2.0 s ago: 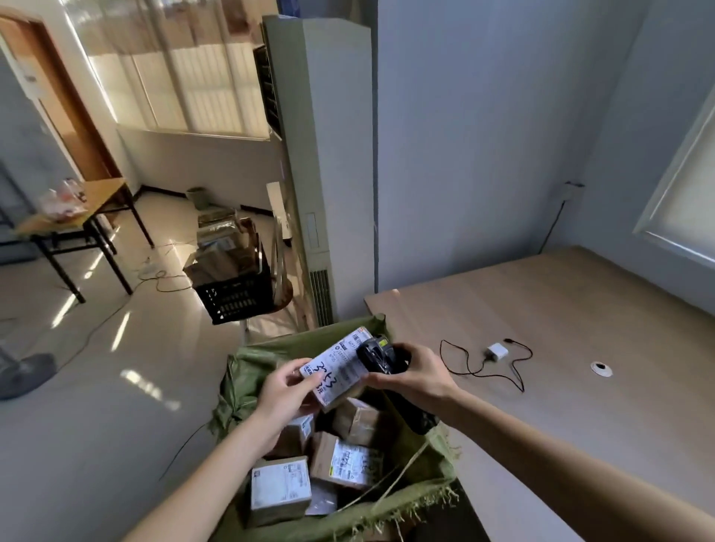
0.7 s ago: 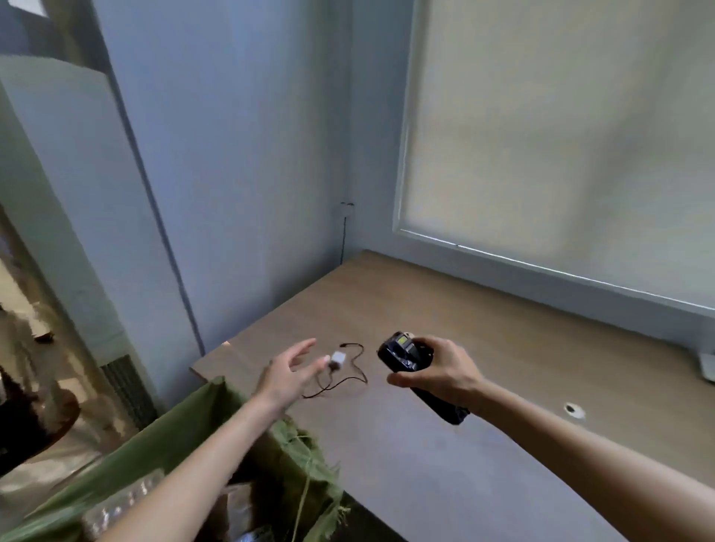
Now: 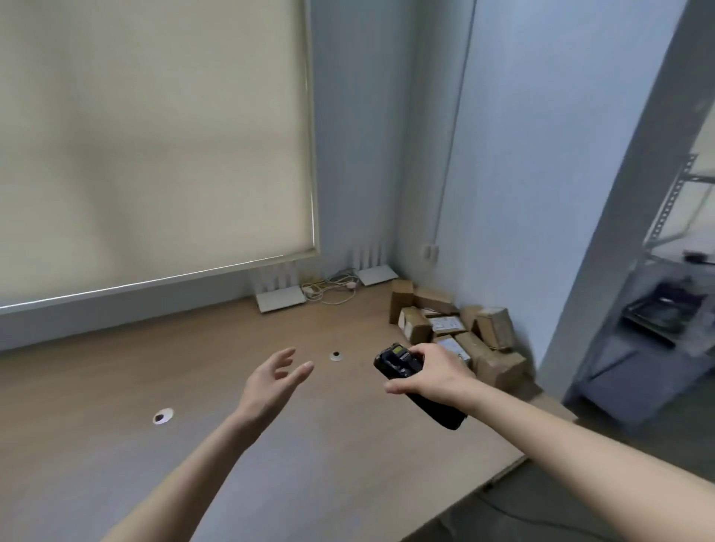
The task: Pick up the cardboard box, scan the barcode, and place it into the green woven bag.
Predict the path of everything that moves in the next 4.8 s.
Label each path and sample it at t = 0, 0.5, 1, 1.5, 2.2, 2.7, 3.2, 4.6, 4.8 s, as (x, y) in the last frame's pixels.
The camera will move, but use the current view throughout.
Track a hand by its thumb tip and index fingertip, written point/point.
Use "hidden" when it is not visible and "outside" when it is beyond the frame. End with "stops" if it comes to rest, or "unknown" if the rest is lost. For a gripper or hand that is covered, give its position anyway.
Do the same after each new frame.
black handheld barcode scanner: (419, 386) (517, 366) (488, 356) (470, 364) (465, 342) (438, 291) (406, 310) outside outside
cardboard box with blue-striped handwritten label: (451, 350) (451, 350) (451, 350) (451, 350) (442, 333) (406, 279) (353, 306) outside hidden
left hand: (312, 365)/(299, 350) (431, 328)/(418, 321) (438, 327)/(429, 325) (441, 338)/(431, 336) (428, 320)/(430, 323) (393, 265)/(393, 263) (343, 288)/(333, 288) unknown
right hand: (382, 389)/(400, 366) (483, 353)/(504, 349) (467, 343)/(483, 348) (455, 350)/(472, 359) (450, 330)/(463, 333) (419, 280)/(426, 276) (388, 315)/(382, 296) outside outside

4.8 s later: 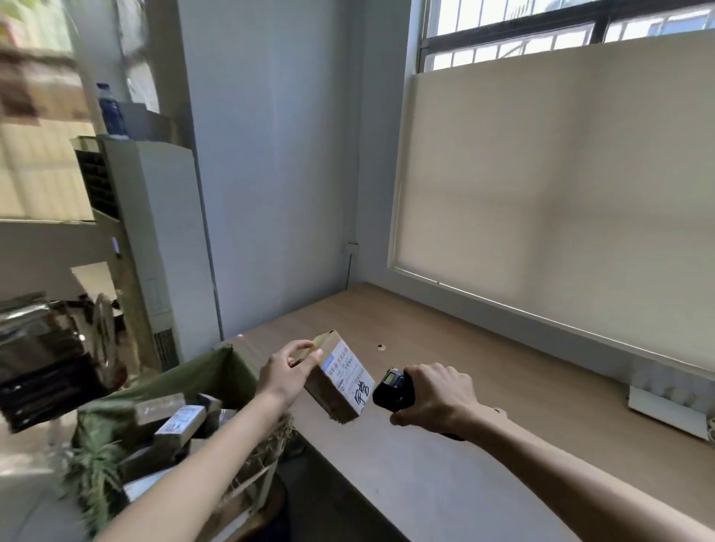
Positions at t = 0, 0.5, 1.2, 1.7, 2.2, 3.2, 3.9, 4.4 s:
black handheld barcode scanner: (410, 400) (303, 363) (260, 381) (261, 374) (349, 366) hidden hidden hidden
small cardboard box with white handwritten label: (180, 427) (180, 427) (180, 427) (187, 402) (173, 390) hidden hidden hidden
cardboard box with blue-striped handwritten label: (335, 377) (248, 354) (214, 409) (219, 449) (219, 449) hidden hidden hidden
left hand: (320, 350)/(316, 347) (236, 337)/(231, 337) (192, 395)/(191, 403) (195, 381)/(193, 381) (283, 350)/(283, 338) outside outside outside
right hand: (390, 413)/(405, 384) (282, 373)/(299, 354) (241, 384)/(256, 374) (244, 381)/(256, 367) (328, 365)/(345, 354) outside unknown

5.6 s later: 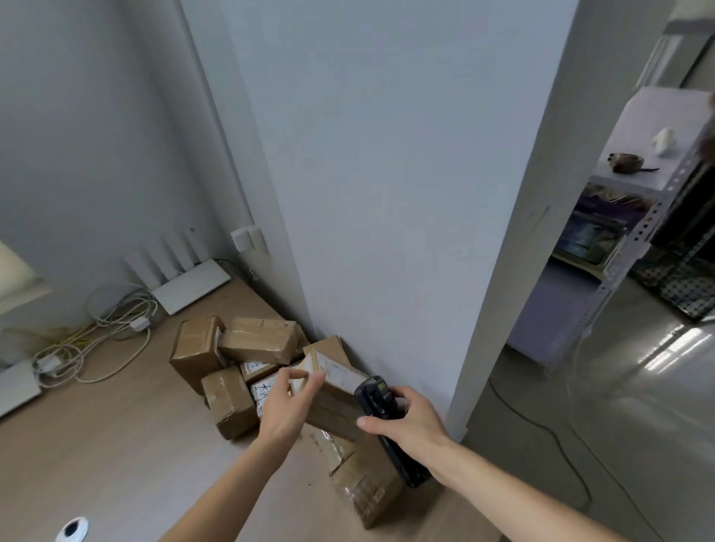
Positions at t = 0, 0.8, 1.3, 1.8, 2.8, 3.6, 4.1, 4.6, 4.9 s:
black handheld barcode scanner: (392, 430) outside hidden hidden hidden hidden hidden hidden hidden
taped cardboard box with white label: (333, 396) outside hidden hidden hidden hidden hidden hidden hidden
right hand: (357, 422)/(382, 391) outside unknown

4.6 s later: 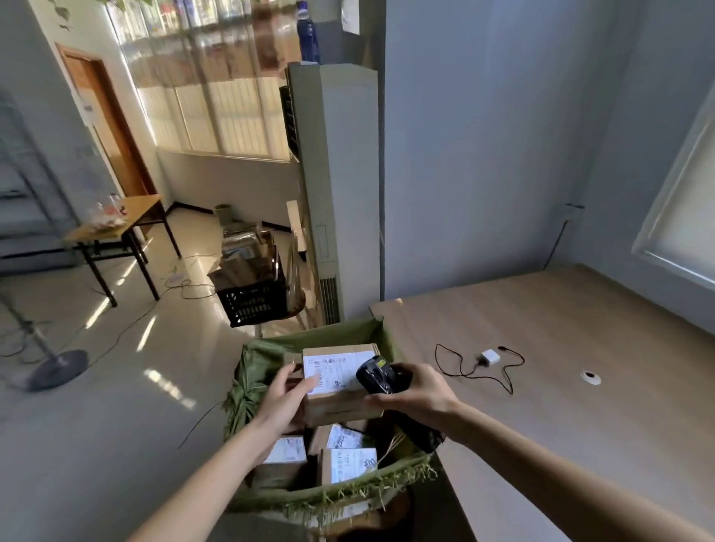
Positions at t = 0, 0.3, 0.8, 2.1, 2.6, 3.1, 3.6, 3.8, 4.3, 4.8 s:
black handheld barcode scanner: (398, 402) (371, 405) (387, 407) hidden hidden hidden hidden hidden hidden hidden
small cardboard box with white handwritten label: (318, 409) (315, 400) (311, 387) hidden hidden hidden hidden hidden hidden hidden
taped cardboard box with white label: (341, 382) (330, 402) (354, 433) stops
left hand: (315, 376)/(298, 362) (308, 399)/(296, 384) (314, 392)/(302, 387) unknown
right hand: (364, 401)/(378, 381) (345, 410)/(358, 395) (363, 408)/(378, 396) unknown

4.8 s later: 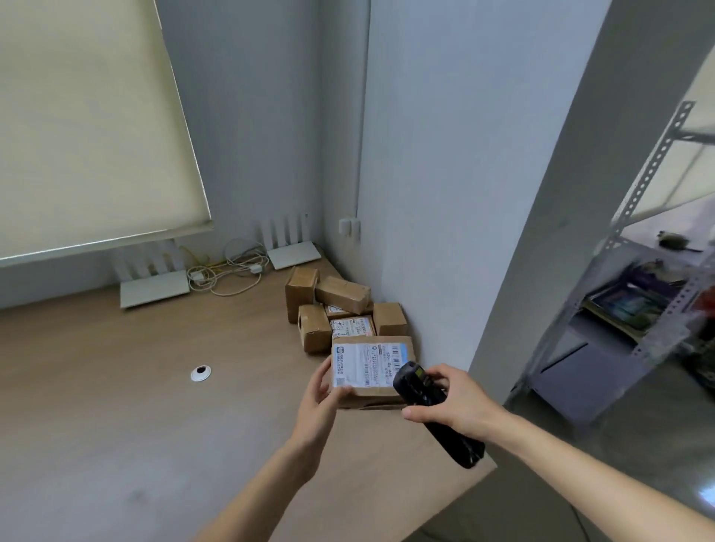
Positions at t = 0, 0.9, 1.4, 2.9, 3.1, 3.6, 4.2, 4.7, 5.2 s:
black handheld barcode scanner: (438, 413) (320, 334) (290, 304) hidden hidden hidden hidden hidden hidden
wide cardboard box with blue and white label: (372, 372) (171, 310) (122, 284) hidden hidden hidden hidden hidden hidden
left hand: (352, 383)/(338, 356) (120, 307)/(109, 272) (54, 278)/(32, 241) unknown
right hand: (402, 417)/(417, 377) (291, 371)/(298, 313) (280, 336)/(279, 285) unknown

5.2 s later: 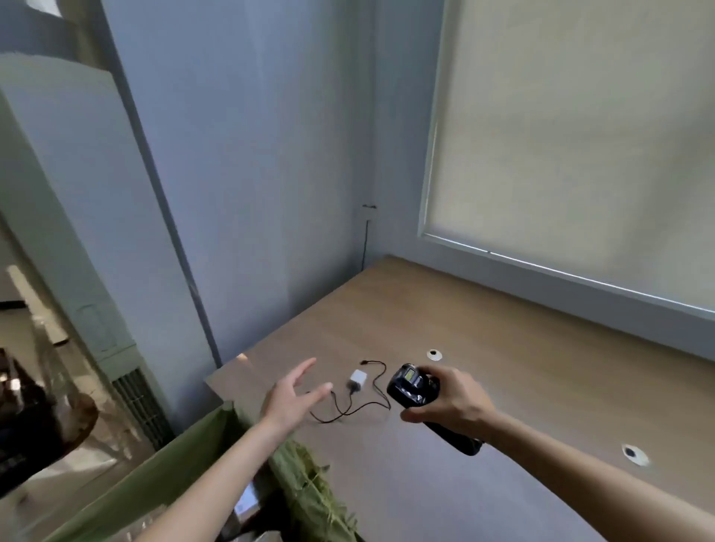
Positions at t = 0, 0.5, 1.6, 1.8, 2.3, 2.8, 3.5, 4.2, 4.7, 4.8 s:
black handheld barcode scanner: (432, 408) outside hidden hidden hidden hidden hidden hidden hidden hidden
left hand: (335, 387)/(317, 360) outside unknown
right hand: (402, 417)/(406, 380) outside unknown

